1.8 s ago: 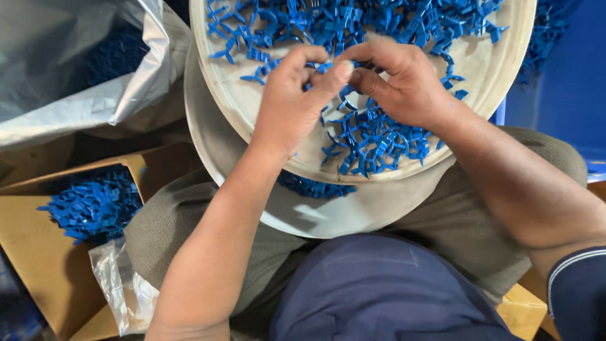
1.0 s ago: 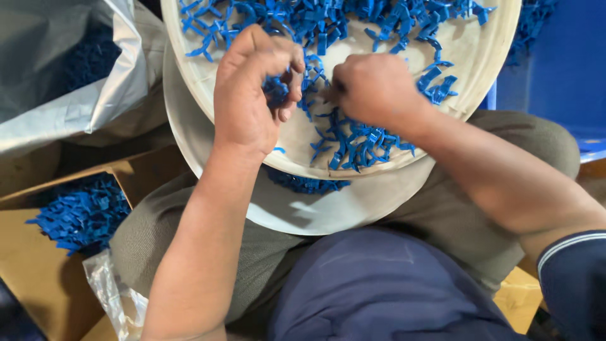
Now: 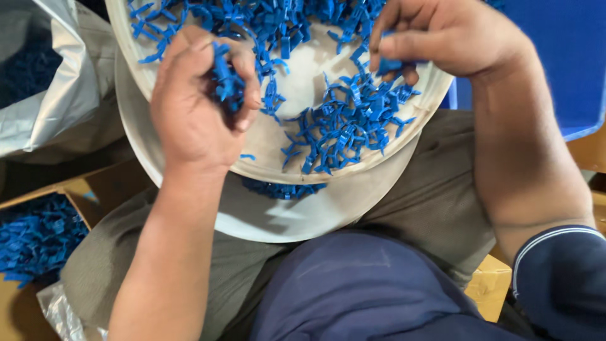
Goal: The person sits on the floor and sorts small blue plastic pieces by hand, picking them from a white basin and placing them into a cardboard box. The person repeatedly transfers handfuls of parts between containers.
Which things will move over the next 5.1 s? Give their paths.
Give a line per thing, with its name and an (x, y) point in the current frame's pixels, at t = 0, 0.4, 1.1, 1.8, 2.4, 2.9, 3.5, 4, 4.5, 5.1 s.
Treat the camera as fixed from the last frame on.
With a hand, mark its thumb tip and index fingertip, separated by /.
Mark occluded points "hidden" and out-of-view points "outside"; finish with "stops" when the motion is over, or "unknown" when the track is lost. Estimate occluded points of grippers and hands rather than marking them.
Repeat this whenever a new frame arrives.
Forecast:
handful of blue plastic pieces: (225, 79) (216, 94) (232, 85) (249, 77) (237, 79) (225, 81) (239, 71) (203, 43) (196, 143) (226, 119)
left hand: (203, 43)/(213, 51) (204, 45)/(198, 33) (234, 39)/(229, 33) (283, 59)/(272, 46) (298, 102)/(286, 99) (210, 30)/(206, 30) (281, 53)/(272, 61) (240, 34)/(237, 51) (191, 106)/(183, 92) (255, 113)/(247, 111)
right hand: (384, 51)/(371, 51) (365, 83)/(362, 74) (298, 106)/(297, 87) (312, 81)/(310, 57) (304, 80)/(301, 71) (306, 121)/(316, 101) (301, 110)/(299, 94) (325, 117)/(318, 103) (273, 96)/(273, 56) (306, 119)/(309, 107)

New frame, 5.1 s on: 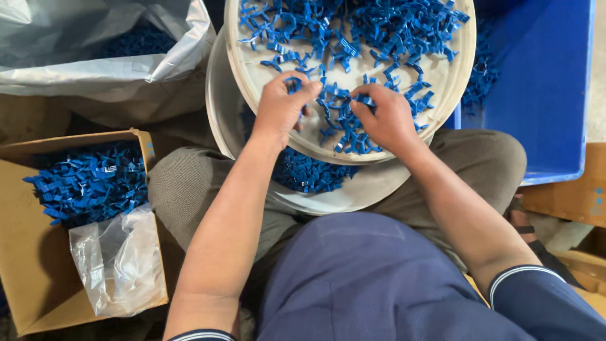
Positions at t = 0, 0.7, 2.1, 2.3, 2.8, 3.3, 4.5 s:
handful of blue plastic pieces: (295, 89) hidden (322, 120) (321, 121) (293, 100) (296, 107) (312, 117)
left hand: (321, 86)/(311, 87) (334, 144)/(328, 142) (337, 107)/(341, 112) (337, 106)/(334, 107) (294, 85)/(290, 75) (297, 88)/(300, 81) (322, 100)/(326, 99)
right hand: (352, 105)/(356, 96) (354, 139)/(356, 123) (359, 126)/(354, 120) (358, 123)/(357, 119) (309, 78)/(318, 59) (319, 93)/(327, 83) (348, 100)/(362, 90)

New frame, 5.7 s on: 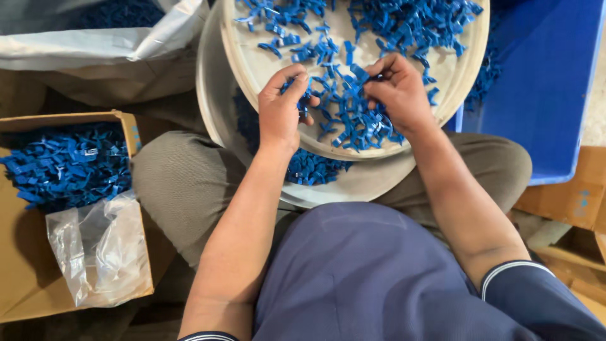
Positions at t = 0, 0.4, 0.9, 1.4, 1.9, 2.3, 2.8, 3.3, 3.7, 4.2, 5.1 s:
handful of blue plastic pieces: (300, 97) (299, 93) (316, 98) (304, 92) (318, 104) (308, 100) (296, 92) (299, 88) (295, 93) (301, 64) (329, 57)
small blue plastic clip: (361, 75) (374, 72) (347, 88) (356, 87) (348, 90) hidden hidden hidden hidden hidden hidden
left hand: (307, 77)/(306, 70) (322, 80)/(317, 80) (334, 82)/(336, 88) (323, 72)/(326, 82) (332, 78)/(335, 88) (333, 89)/(328, 93) (298, 65)/(301, 65) (277, 53)/(301, 61) (298, 63)/(295, 65) (328, 53)/(321, 52) (347, 35)/(344, 48)
right hand: (363, 84)/(368, 70) (378, 82)/(378, 65) (361, 92)/(356, 80) (366, 91)/(363, 77) (373, 89)/(370, 76) (365, 92)/(365, 85) (341, 65)/(345, 58) (344, 70)/(342, 53) (322, 61)/(332, 30) (381, 61)/(383, 40) (384, 31)/(370, 22)

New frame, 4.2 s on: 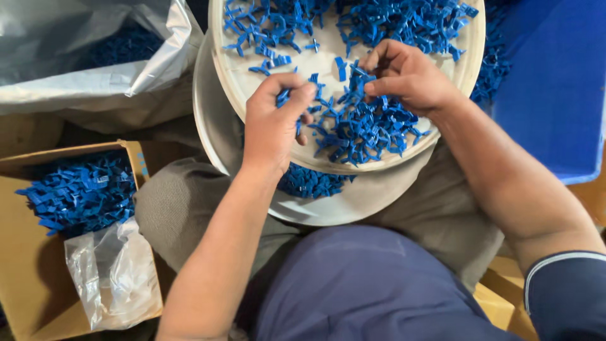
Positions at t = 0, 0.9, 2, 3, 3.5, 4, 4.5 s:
handful of blue plastic pieces: (288, 102) (316, 91) (320, 94) outside hidden hidden hidden
small blue plastic clip: (364, 78) (352, 80) (348, 82) hidden hidden hidden hidden
left hand: (312, 91)/(306, 90) (332, 70)/(330, 81) (346, 88)/(341, 92) outside (286, 103)/(282, 70) (279, 40)/(289, 49) (290, 44)/(293, 56)
right hand: (369, 89)/(370, 68) (368, 62)/(354, 55) (355, 91)/(350, 77) (365, 123)/(351, 100) (318, 62)/(320, 52) (320, 90)/(329, 78) (341, 91)/(343, 77)

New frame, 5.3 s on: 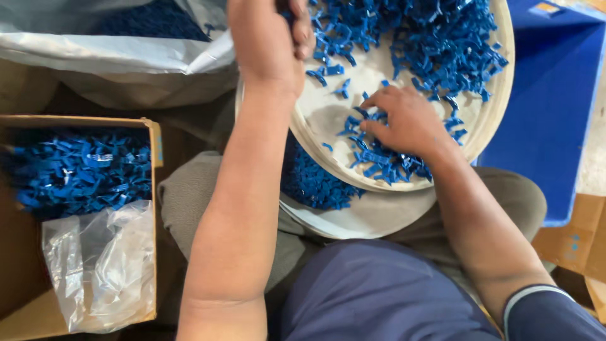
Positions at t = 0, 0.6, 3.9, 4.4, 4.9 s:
handful of blue plastic pieces: hidden (263, 4) hidden (276, 11) (281, 24)
right hand: (363, 114)/(365, 97) (343, 127)/(342, 113) (339, 60)/(349, 58) outside (323, 107)/(331, 87)

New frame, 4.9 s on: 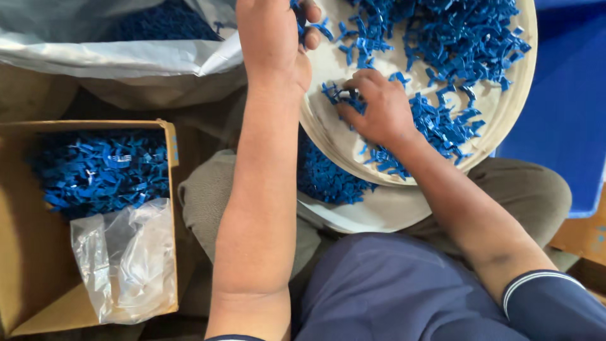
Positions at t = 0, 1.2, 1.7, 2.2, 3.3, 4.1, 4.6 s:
handful of blue plastic pieces: (299, 23) hidden hidden (297, 13) (319, 13) (335, 35) hidden
left hand: outside outside outside/(313, 2) outside outside outside/(337, 5) (369, 18)/(356, 42)
right hand: (338, 105)/(346, 85) (322, 94)/(336, 77) (334, 83)/(343, 73) outside (374, 82)/(376, 78) (366, 48)/(371, 43) (368, 74)/(375, 71)

